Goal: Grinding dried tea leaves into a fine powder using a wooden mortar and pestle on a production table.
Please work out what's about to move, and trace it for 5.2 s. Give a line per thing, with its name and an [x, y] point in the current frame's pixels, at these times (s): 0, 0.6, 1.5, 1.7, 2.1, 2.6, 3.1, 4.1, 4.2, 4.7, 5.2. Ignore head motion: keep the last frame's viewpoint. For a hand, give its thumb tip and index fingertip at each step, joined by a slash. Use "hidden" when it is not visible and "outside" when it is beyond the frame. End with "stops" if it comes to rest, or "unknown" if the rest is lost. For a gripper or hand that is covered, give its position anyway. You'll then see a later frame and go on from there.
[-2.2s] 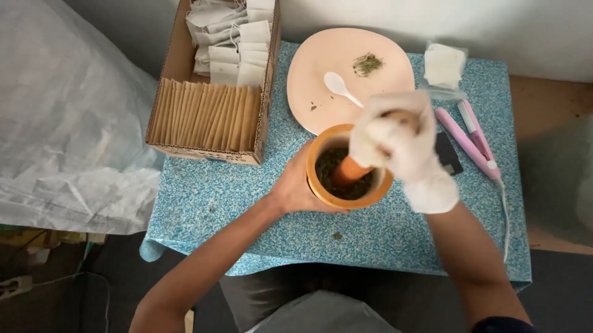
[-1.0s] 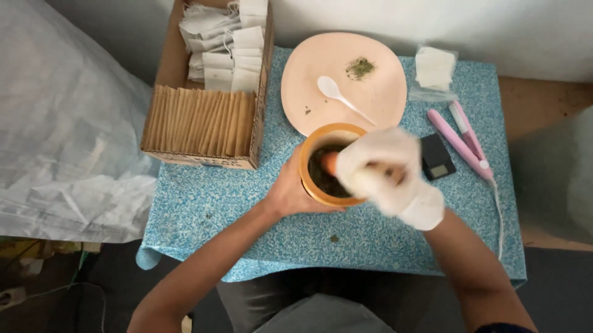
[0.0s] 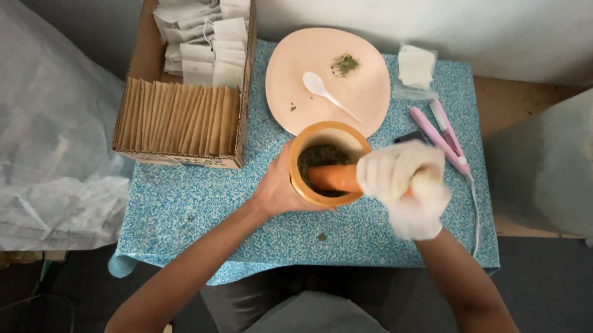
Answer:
wooden pestle: [359, 179] [340, 153] [366, 169] [359, 180] [348, 169] [358, 147] [360, 178] [367, 152] [367, 160] [363, 179] [335, 186]
left hand: [332, 204]/[304, 137] [332, 208]/[309, 132] [345, 204]/[313, 130] [335, 204]/[305, 137] [332, 206]/[305, 135] [335, 206]/[306, 134] [336, 203]/[305, 137] [334, 199]/[304, 132] [339, 199]/[307, 131] [339, 202]/[308, 134] [328, 204]/[306, 136]
right hand: [411, 174]/[400, 194] [313, 136]/[342, 164] [426, 133]/[412, 159] [424, 215]/[388, 220] [346, 157]/[356, 194] [403, 83]/[387, 111] [421, 186]/[399, 204] [424, 97]/[407, 128] [433, 122]/[414, 146] [425, 177]/[401, 194] [327, 211]/[330, 232]

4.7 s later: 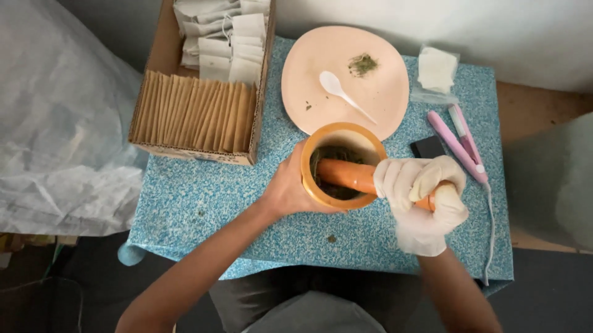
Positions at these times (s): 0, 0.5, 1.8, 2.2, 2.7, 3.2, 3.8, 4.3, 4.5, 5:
wooden pestle: [380, 182] [353, 189] [392, 178] [381, 185] [356, 177] [350, 138] [386, 169] [364, 191] [362, 187] [351, 136]
left hand: [353, 204]/[322, 132] [341, 205]/[321, 134] [359, 207]/[335, 134] [350, 209]/[323, 136] [351, 204]/[324, 132] [346, 209]/[330, 131] [351, 209]/[322, 135] [349, 209]/[321, 133] [347, 210]/[318, 136] [345, 211]/[322, 133]
right hand: [448, 184]/[420, 200] [343, 214]/[345, 236] [478, 158]/[446, 173] [436, 193]/[416, 203] [349, 195]/[355, 218] [330, 94]/[337, 117] [466, 129]/[432, 147] [385, 244]/[368, 227] [355, 202]/[359, 226] [329, 94]/[356, 109]

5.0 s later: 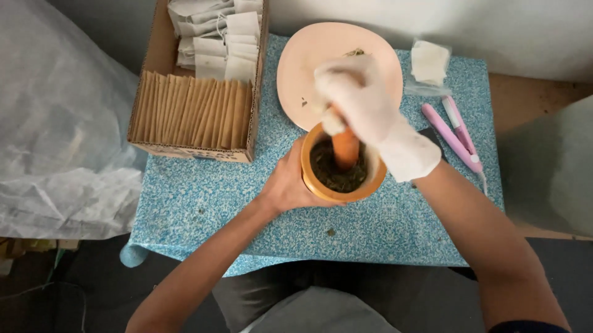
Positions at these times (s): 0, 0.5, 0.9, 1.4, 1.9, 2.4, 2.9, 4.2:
wooden pestle: [346, 128] [357, 123] [379, 146] [366, 183] [338, 180] [355, 122] [382, 158] [359, 125]
right hand: [324, 87]/[350, 101] [353, 69]/[360, 82] [423, 94]/[420, 122] [418, 203]/[381, 214] [310, 201]/[324, 219] [342, 60]/[355, 79] [446, 105]/[426, 153] [350, 62]/[350, 92]

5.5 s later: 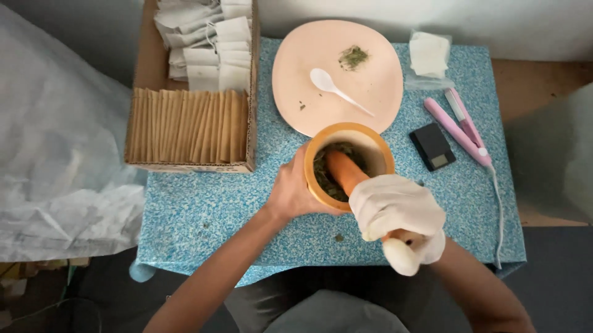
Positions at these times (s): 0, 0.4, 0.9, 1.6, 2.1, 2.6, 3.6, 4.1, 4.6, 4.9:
wooden pestle: [365, 193] [346, 138] [368, 138] [383, 145] [386, 154] [385, 169] [383, 192] [394, 178] [389, 173] [379, 174]
wooden mortar: [348, 168] [347, 170] [350, 173] [349, 173] [350, 175] [358, 178] [352, 166] [355, 157] [359, 154] [354, 152]
left hand: [353, 210]/[317, 139] [348, 207]/[315, 133] [353, 208]/[322, 135] [350, 207]/[318, 139] [353, 209]/[319, 141] [373, 208]/[336, 141] [355, 204]/[325, 140] [349, 197]/[317, 132] [363, 198]/[325, 130] [336, 261]/[303, 195]
right hand: [375, 245]/[365, 244] [309, 98]/[320, 126] [364, 77]/[367, 89] [430, 74]/[410, 98] [444, 92]/[421, 113] [451, 139]/[416, 157] [389, 233]/[416, 232] [386, 213]/[415, 225] [386, 199]/[401, 221] [368, 204]/[388, 222]

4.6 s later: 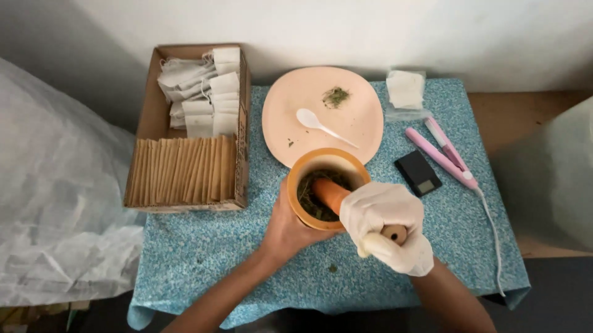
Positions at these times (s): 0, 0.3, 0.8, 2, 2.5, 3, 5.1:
wooden pestle: [354, 208] [345, 210] [342, 203] [351, 180] [345, 185] [338, 183] [350, 180]
wooden mortar: [329, 191] [325, 189] [325, 189] [324, 181] [322, 182] [323, 182] [335, 179]
left hand: [345, 230]/[307, 167] [327, 295]/[290, 229] [303, 295]/[289, 274] [321, 232]/[310, 152] [322, 238]/[303, 153] [320, 238]/[301, 153] [299, 216]/[311, 166]
right hand: [353, 233]/[367, 253] [336, 238]/[355, 255] [339, 223]/[354, 244] [379, 172]/[386, 188] [396, 175]/[379, 179] [355, 197]/[361, 211] [347, 192]/[350, 219]

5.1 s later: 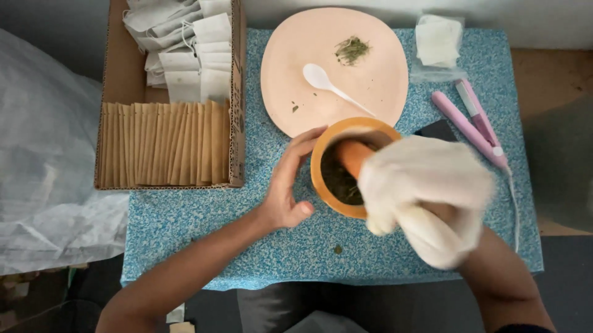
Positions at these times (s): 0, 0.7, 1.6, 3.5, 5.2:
wooden pestle: [385, 179] [386, 178] [407, 183] [429, 179] [411, 170]
wooden mortar: [359, 168] [363, 172] [352, 184] [377, 171] [369, 173]
left hand: [309, 208]/[323, 142] [297, 186]/[321, 132] [300, 187]/[333, 144] [348, 219]/[338, 145] [347, 216]/[327, 140]
right hand: [381, 195]/[382, 231] [403, 182]/[404, 230] [417, 207]/[419, 234] [438, 188]/[445, 224] [412, 155]/[414, 183]

